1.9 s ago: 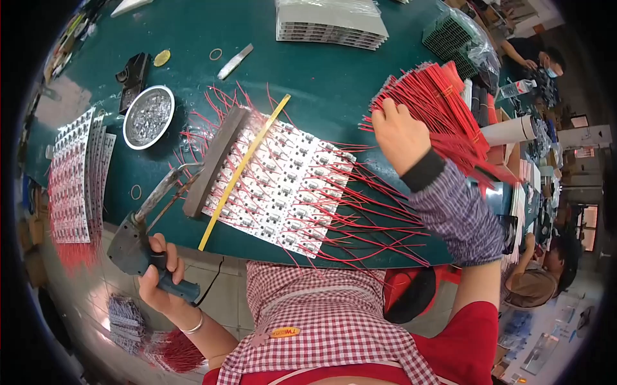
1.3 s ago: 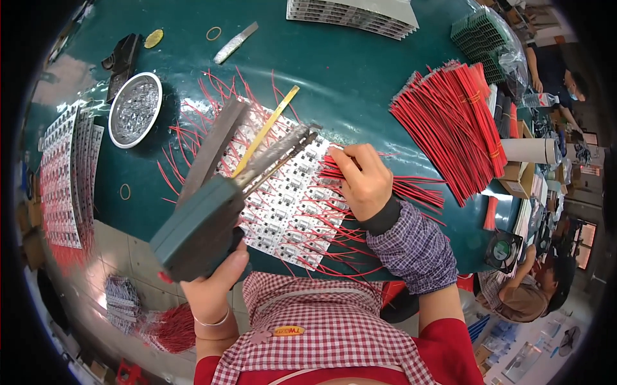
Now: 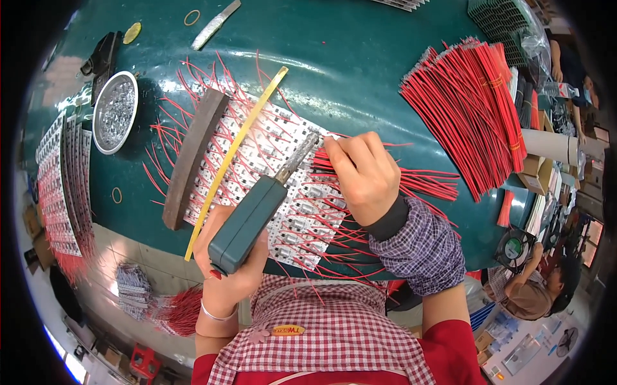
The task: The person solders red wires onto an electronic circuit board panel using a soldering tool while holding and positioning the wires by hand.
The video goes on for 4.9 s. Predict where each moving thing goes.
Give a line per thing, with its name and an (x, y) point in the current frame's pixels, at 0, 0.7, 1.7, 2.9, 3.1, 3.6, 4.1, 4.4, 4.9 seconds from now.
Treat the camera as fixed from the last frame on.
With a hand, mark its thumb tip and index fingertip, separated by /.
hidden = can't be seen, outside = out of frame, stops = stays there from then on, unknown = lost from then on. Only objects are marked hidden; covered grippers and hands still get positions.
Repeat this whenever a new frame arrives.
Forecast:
dark green soldering gun: (256, 209) (245, 216) (253, 210) (225, 227) (230, 229) (242, 229) (242, 231) (247, 230) (252, 228)
left hand: (258, 233)/(253, 216) (250, 238)/(245, 223) (250, 238)/(243, 224) (243, 250)/(223, 228) (247, 253)/(228, 230) (250, 253)/(243, 235) (250, 254)/(242, 235) (251, 252)/(244, 236) (253, 249)/(247, 240)

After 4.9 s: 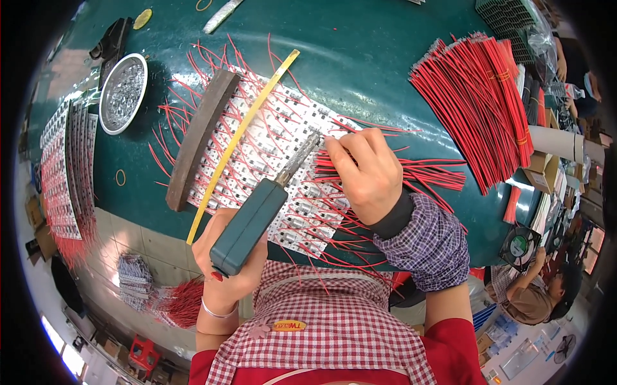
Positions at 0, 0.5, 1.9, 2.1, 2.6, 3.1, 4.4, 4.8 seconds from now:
dark green soldering gun: (258, 211) (253, 216) (240, 224) (239, 226) (248, 229) (256, 226) (257, 230) (256, 231)
small bunch of red wires: (410, 172) (409, 173) (407, 178) (406, 178) (404, 179) (402, 179) stops
left hand: (258, 233)/(252, 223) (255, 238)/(250, 225) (252, 246)/(242, 228) (251, 247)/(241, 229) (254, 250)/(248, 235) (257, 249)/(250, 237) (256, 254)/(250, 245) (257, 255)/(250, 246)
right hand: (341, 164)/(332, 139) (339, 163)/(333, 140) (340, 172)/(328, 137) (350, 177)/(323, 140) (346, 179)/(323, 153) (338, 176)/(323, 153) (331, 180)/(323, 157) (331, 176)/(320, 153)

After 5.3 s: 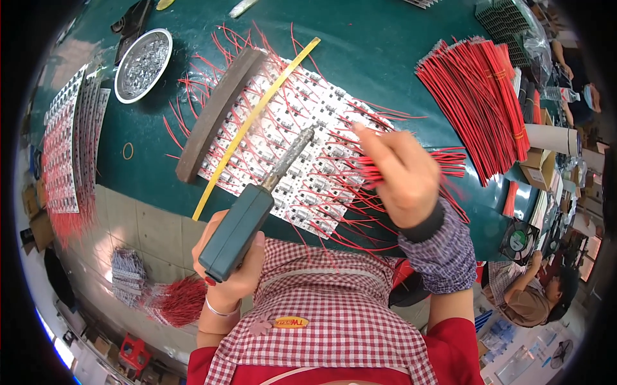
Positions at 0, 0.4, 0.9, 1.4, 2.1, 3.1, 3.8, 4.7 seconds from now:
dark green soldering gun: (245, 217) (236, 216) (244, 218) (258, 216) (253, 219) (265, 222) (246, 229) (264, 222)
small bunch of red wires: (439, 163) (412, 186) (406, 186) (403, 186) (402, 185) (399, 186) (406, 189) (400, 187)
left hand: (256, 237)/(248, 218) (248, 235)/(235, 217) (254, 238)/(245, 221) (259, 237)/(252, 225) (255, 239)/(250, 228) (260, 250)/(254, 236) (253, 248)/(247, 233) (259, 247)/(256, 234)
right hand: (375, 161)/(362, 128) (350, 170)/(339, 131) (351, 171)/(329, 144) (346, 171)/(329, 150) (341, 169)/(328, 149) (335, 173)/(326, 148) (344, 178)/(332, 155) (336, 171)/(326, 150)

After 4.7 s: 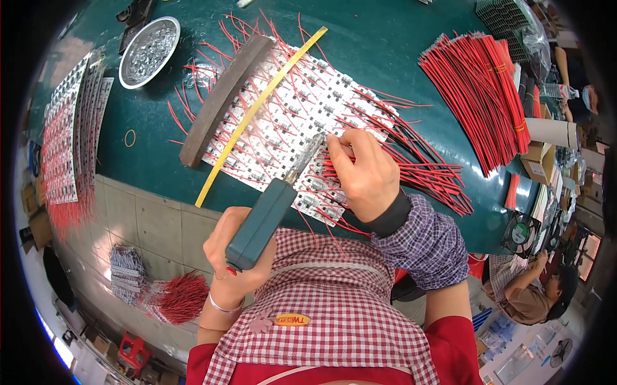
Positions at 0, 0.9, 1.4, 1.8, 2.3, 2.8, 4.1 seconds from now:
dark green soldering gun: (269, 209) (247, 217) (248, 219) (252, 219) (256, 219) (259, 220) (250, 223)
left hand: (263, 235)/(261, 221) (255, 234)/(249, 217) (254, 236)/(249, 221) (258, 238)/(251, 223) (256, 242)/(252, 227) stops
right hand: (343, 158)/(333, 137) (349, 168)/(328, 130) (350, 173)/(329, 143) (349, 174)/(327, 148) (343, 170)/(326, 148) (333, 169)/(328, 149) (335, 169)/(326, 149)

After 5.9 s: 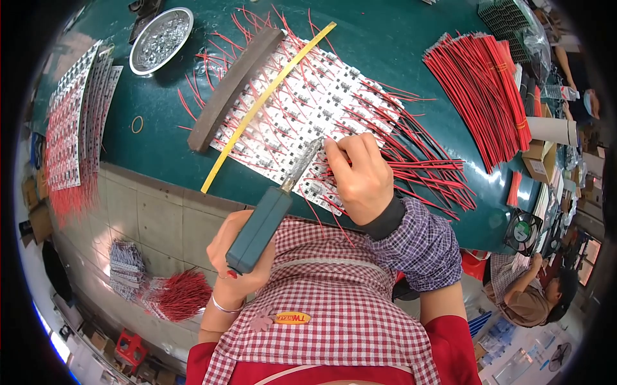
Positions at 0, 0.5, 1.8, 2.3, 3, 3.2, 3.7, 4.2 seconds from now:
dark green soldering gun: (266, 216) (257, 221) (247, 226) (256, 225) (260, 221) (251, 227) (261, 226) (260, 226)
small bunch of red wires: (401, 170) (399, 172) (401, 180) (399, 182) stops
left hand: (265, 238)/(260, 221) (262, 239)/(257, 226) (256, 241)/(250, 226) (260, 243)/(256, 231) (258, 245)/(254, 235) (257, 245)/(253, 232) (261, 248)/(255, 235) (260, 248)/(255, 237)
right hand: (337, 165)/(332, 141) (337, 165)/(333, 140) (340, 169)/(328, 141) (345, 178)/(325, 153) (333, 172)/(327, 152) unknown

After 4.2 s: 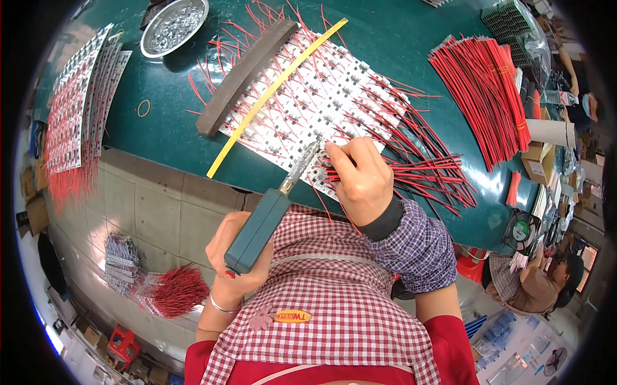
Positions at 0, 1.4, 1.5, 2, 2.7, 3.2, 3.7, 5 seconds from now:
dark green soldering gun: (264, 216) (259, 218) (256, 219) (245, 223) (246, 225) (256, 227) (263, 227) (263, 231)
left hand: (263, 239)/(258, 227) (261, 237)/(258, 224) (260, 238)/(257, 225) (256, 240)/(248, 226) (256, 241)/(249, 229) (257, 246)/(254, 234) (260, 248)/(254, 239) (260, 254)/(253, 243)
right hand: (338, 164)/(332, 144) (337, 164)/(331, 145) (341, 166)/(331, 145) (343, 174)/(328, 141) (343, 177)/(325, 155) (331, 175)/(324, 158) (340, 176)/(323, 157) (335, 174)/(321, 158)

